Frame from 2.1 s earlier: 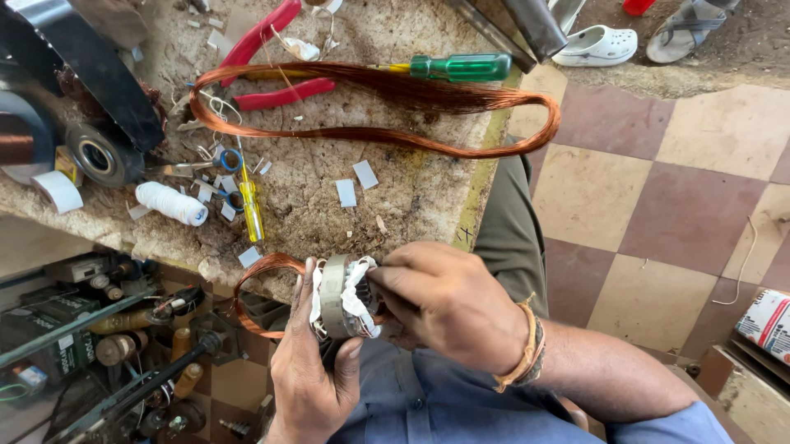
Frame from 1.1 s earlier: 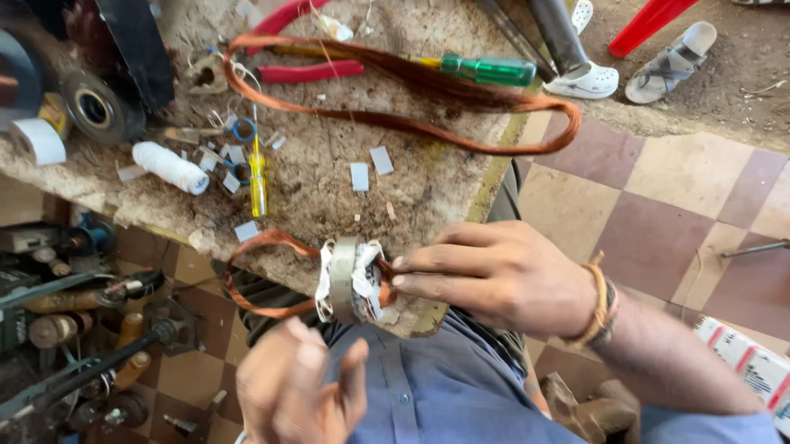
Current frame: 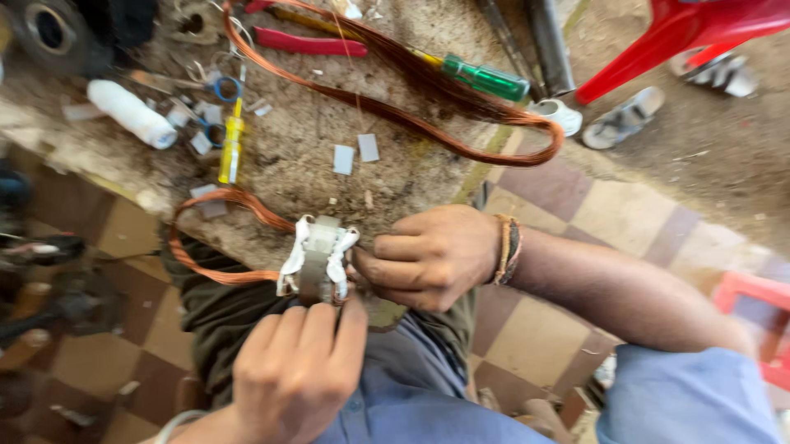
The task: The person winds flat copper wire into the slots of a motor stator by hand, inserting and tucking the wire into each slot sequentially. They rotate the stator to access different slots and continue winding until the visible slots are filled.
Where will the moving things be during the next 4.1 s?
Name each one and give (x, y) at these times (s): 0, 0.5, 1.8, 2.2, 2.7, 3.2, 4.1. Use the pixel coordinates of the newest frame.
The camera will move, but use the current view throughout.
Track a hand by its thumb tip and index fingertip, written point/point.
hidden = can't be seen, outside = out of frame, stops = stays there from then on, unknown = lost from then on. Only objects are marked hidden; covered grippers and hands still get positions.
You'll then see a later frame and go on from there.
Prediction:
motor stator with white insulation: (318, 260) (318, 260) (312, 263) (310, 265) (317, 264) (317, 267) (295, 266)
small copper wire coil: (227, 237) (219, 230) (211, 233) (195, 233) (198, 234) (212, 238) (188, 236)
left hand: (341, 324)/(341, 307) (353, 285)/(272, 265) (354, 285)/(272, 249) (345, 285)/(264, 264) (350, 290)/(275, 269) (347, 297)/(278, 253) (141, 240)/(150, 237)
right hand: (390, 285)/(373, 270) (390, 288)/(367, 276) (374, 284)/(370, 272) (359, 257)/(367, 243) (350, 252)/(357, 240) (383, 257)/(383, 245) (212, 400)/(226, 368)

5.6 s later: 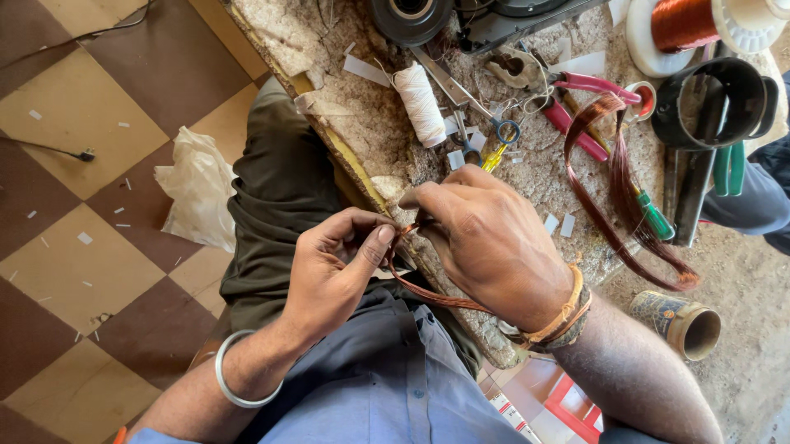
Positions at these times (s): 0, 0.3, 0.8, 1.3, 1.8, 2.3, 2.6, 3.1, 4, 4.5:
small copper wire coil: (430, 266) (427, 272) (440, 274) (432, 285) (424, 281) (412, 275) (436, 268) (432, 294) (450, 296) (467, 270)
left hand: (386, 236)/(393, 231) (381, 215)/(389, 214) (386, 212)/(397, 208) (388, 213)/(402, 208) (388, 217)/(401, 212) (384, 212)/(394, 213) (400, 241)/(407, 222) (407, 238)/(410, 230) (421, 236)/(414, 237) (432, 236)/(431, 227)
right hand: (433, 236)/(412, 206) (449, 241)/(492, 63) (477, 259)/(444, 205) (420, 244)/(395, 198) (414, 218)/(419, 201) (414, 248)/(434, 233) (423, 207)/(395, 185) (442, 237)/(430, 217) (442, 230)/(418, 203) (458, 198)/(442, 171)

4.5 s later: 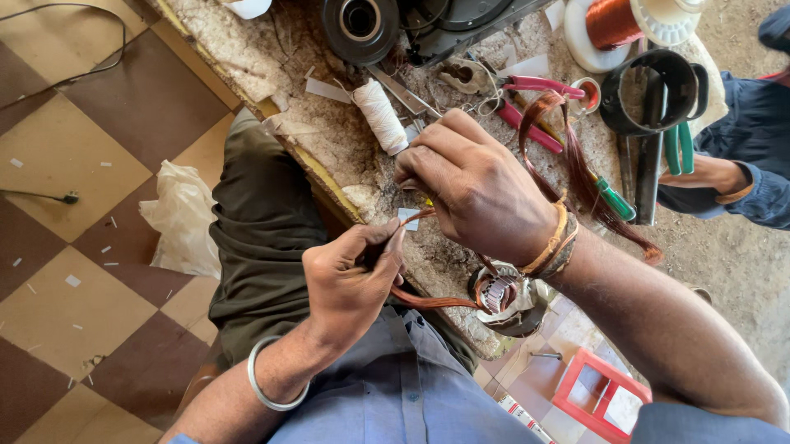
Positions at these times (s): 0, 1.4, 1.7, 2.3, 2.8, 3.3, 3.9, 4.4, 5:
motor stator with white insulation: (510, 301) (510, 301) (519, 304) (502, 304) (509, 304) (514, 306) (556, 319) (556, 319) (545, 309)
small copper wire coil: (434, 261) (464, 261) (464, 254) (504, 264) (500, 263) (477, 255) (467, 279) (464, 275) (452, 261)
left hand: (403, 236)/(402, 228) (441, 289)/(451, 257) (488, 339)/(515, 313) (500, 327)/(506, 306) (497, 330)/(500, 305) (485, 322)/(506, 308) (458, 290)/(468, 268) (476, 279)/(487, 286) (482, 249)/(495, 240)
right hand: (419, 197)/(400, 174) (572, 271)/(566, 243) (574, 312)/(578, 304) (544, 347)/(540, 334) (543, 343)/(546, 331) (530, 340)/(540, 330) outside/(675, 435) (586, 386)/(650, 325) (518, 336)/(560, 268)

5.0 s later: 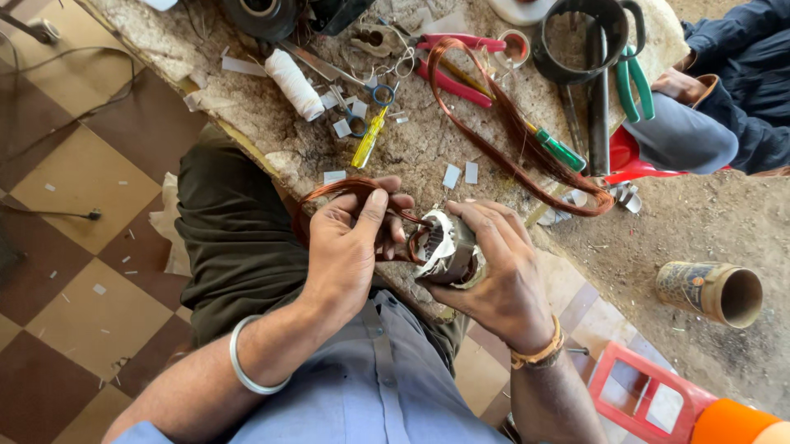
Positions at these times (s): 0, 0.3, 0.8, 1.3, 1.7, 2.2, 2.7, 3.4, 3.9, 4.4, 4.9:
motor stator with white insulation: (449, 250) (437, 253) (437, 253) (437, 253) (434, 250) (436, 258) (436, 259) (437, 255) (434, 260) stops
small copper wire coil: (353, 210) (346, 206) (351, 207) (360, 208) (372, 223) (350, 221) (358, 205) (352, 210) (353, 213) (386, 231) (383, 235)
left hand: (379, 194)/(398, 187) (387, 193)/(407, 193) (394, 214)/(404, 208) (395, 226)/(405, 217) (397, 255)/(410, 234) (382, 230)/(381, 215) (394, 239)/(388, 214) (386, 230)/(383, 215) (385, 217)/(387, 204) (396, 256)/(415, 248) (391, 276)/(395, 279)
right hand: (430, 284)/(453, 204) (420, 288)/(439, 210) (420, 289)/(438, 205) (419, 291)/(435, 208) (429, 327)/(494, 226) (465, 270)/(462, 254) (460, 269)/(457, 259) (476, 251)/(479, 239) (452, 269)/(448, 258) (437, 267)/(439, 249) (436, 262)/(438, 249)

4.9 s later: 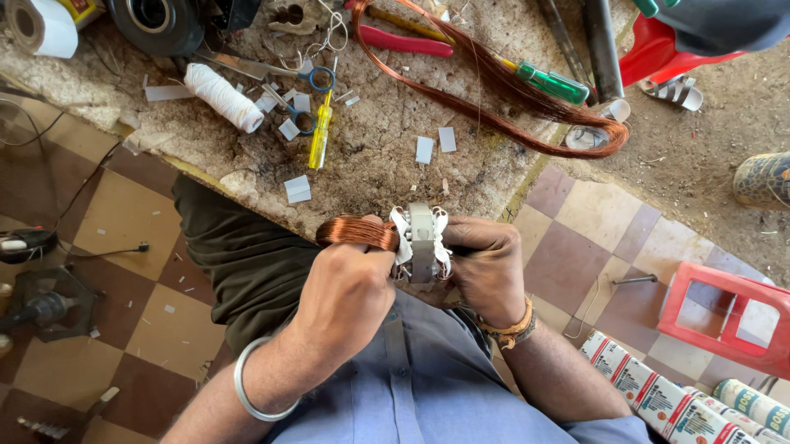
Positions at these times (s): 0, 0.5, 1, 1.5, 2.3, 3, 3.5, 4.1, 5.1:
small copper wire coil: (358, 233) (355, 233) (357, 233) (357, 230) (360, 232) (368, 239) (375, 238) (371, 237) (379, 245)
left hand: (377, 274)/(381, 276) (374, 273)/(376, 275) (371, 269)/(385, 252) (376, 272)/(384, 260) (378, 272)/(385, 253) (357, 231)/(377, 217) (368, 237)/(382, 209) (368, 216)/(378, 200) (380, 240)/(387, 220)

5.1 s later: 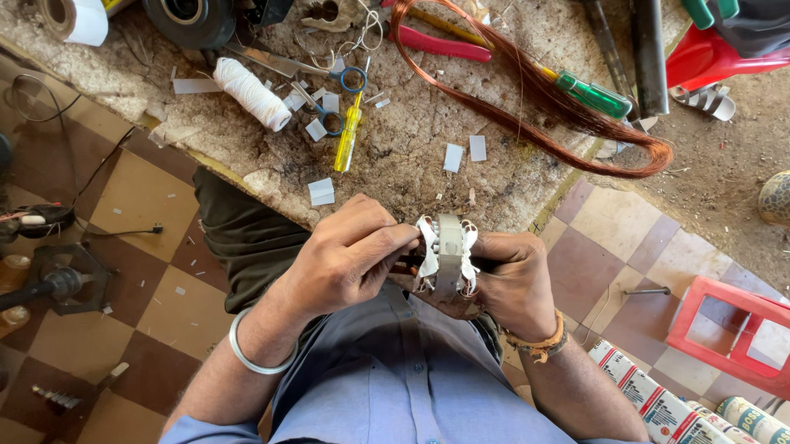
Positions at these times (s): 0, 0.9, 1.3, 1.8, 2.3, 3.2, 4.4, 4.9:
small copper wire coil: (405, 259) (391, 248) (398, 247) (402, 249) (403, 250) (411, 242) hidden hidden
left hand: (405, 252)/(414, 235) (417, 291)/(401, 266) (385, 283)/(397, 268) (397, 284)/(400, 271) (398, 283)/(404, 266) (419, 263)/(418, 242) (401, 257)/(413, 240) (408, 256)/(410, 224)
right hand: (444, 260)/(442, 247) (464, 264)/(453, 247) (475, 268)/(466, 256) (467, 263)/(464, 252) (478, 261)/(474, 249) (493, 263)/(486, 238) (488, 266)/(486, 242) (500, 256)/(495, 232)

